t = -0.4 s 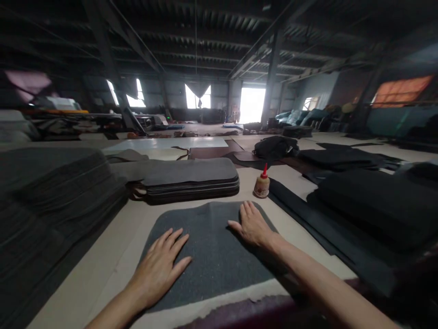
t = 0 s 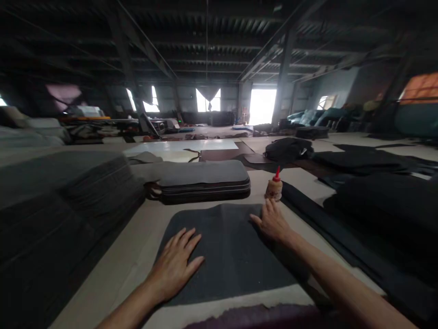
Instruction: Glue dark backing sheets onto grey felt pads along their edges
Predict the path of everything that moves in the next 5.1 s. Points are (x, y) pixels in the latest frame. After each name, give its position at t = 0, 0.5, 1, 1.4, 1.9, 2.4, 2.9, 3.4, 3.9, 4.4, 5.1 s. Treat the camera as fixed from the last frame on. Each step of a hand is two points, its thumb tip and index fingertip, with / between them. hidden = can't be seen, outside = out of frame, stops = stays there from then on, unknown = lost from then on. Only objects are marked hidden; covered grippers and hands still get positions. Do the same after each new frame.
left hand: (200, 257)/(200, 237) (200, 254)/(200, 237) (226, 230)/(226, 220) (230, 234)/(226, 216) (230, 234)/(225, 216) (239, 245)/(236, 225) (240, 244)/(237, 225) (240, 244)/(237, 225) (240, 245)/(232, 220) (238, 246)/(228, 214) (214, 229)/(208, 211)
right hand: (248, 216)/(261, 204) (239, 223)/(251, 208) (239, 224)/(251, 209) (231, 223)/(234, 209) (225, 223)/(227, 210) (228, 205)/(224, 203) (222, 204)/(222, 208) (222, 206)/(222, 209) (230, 202)/(227, 203) (224, 220)/(222, 208) (226, 215)/(228, 203)

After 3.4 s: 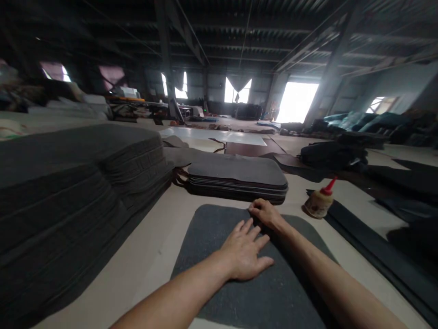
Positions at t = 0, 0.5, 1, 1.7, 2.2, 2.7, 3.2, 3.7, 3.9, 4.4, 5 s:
left hand: (277, 263)/(271, 237) (277, 264)/(264, 229) (272, 264)/(261, 220) (244, 235)/(235, 210) (238, 231)/(231, 209) (265, 237)/(264, 225) (265, 238)/(263, 223) (264, 238)/(262, 221) (265, 239)/(261, 217) (266, 238)/(266, 222) (265, 237)/(261, 216)
right hand: (251, 209)/(250, 212) (262, 207)/(257, 206) (253, 225)/(251, 211) (257, 221)/(259, 206) (261, 220)/(260, 212) (262, 213)/(261, 213) (264, 213)/(263, 215) (264, 212)/(264, 211) (263, 214)/(263, 213) (285, 209)/(280, 210) (258, 228)/(257, 213)

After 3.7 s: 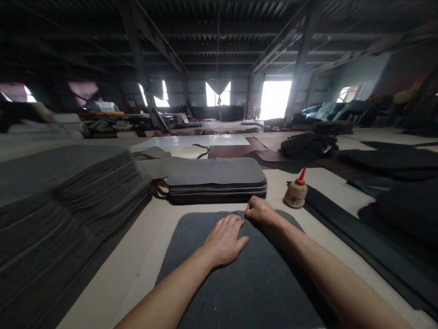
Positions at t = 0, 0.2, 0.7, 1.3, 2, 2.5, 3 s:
grey felt pad: (235, 260) (235, 260) (235, 260) (235, 260) (235, 260) (244, 274) (250, 294)
left hand: (248, 238)/(245, 221) (248, 239)/(244, 217) (249, 238)/(249, 221) (248, 237)/(245, 216) (220, 245)/(217, 226) outside/(186, 285) outside/(178, 316)
right hand: (249, 211)/(248, 210) (248, 213)/(248, 212) (267, 205)/(263, 207) (242, 229)/(241, 214) (296, 238)/(300, 224) outside/(291, 271) outside

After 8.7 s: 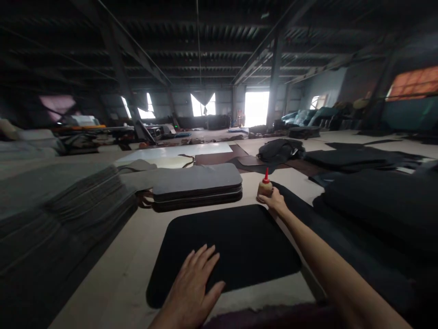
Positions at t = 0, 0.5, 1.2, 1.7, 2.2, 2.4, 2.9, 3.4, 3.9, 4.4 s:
glue bottle with red nozzle: (266, 189) (249, 205) (197, 256) (185, 265) (167, 257) (171, 239) (179, 214) (213, 203) (260, 196) (282, 209)
left hand: (221, 285)/(221, 256) (227, 289)/(223, 258) (244, 318)/(235, 266) (241, 317)/(234, 271) (241, 315)/(233, 270) (243, 316)/(233, 269) (241, 317)/(233, 268) (242, 317)/(234, 269) (240, 314)/(235, 269) (239, 311)/(234, 269)

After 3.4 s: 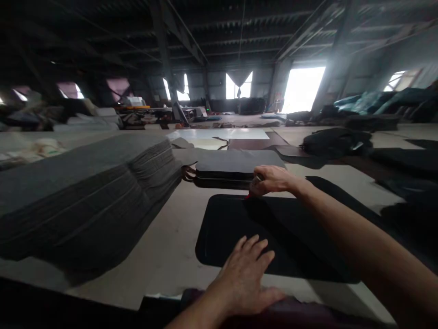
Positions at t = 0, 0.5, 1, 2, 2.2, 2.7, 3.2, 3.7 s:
glue bottle with red nozzle: (257, 186) (313, 190) (345, 209) (344, 262) (300, 248) (248, 238) (235, 212) (234, 192)
left hand: (289, 301)/(277, 255) (283, 297)/(276, 255) (281, 293)/(275, 254) (274, 275)/(273, 251) (225, 238)/(232, 230) (188, 245)/(203, 238) (189, 245)/(203, 232) (190, 244)/(203, 231)
right hand: (259, 187)/(259, 181) (314, 191)/(314, 185) (351, 210)/(349, 203) (355, 271)/(344, 251) (309, 257)/(300, 239) (252, 244)/(245, 230) (237, 216)/(235, 205) (235, 192)/(237, 186)

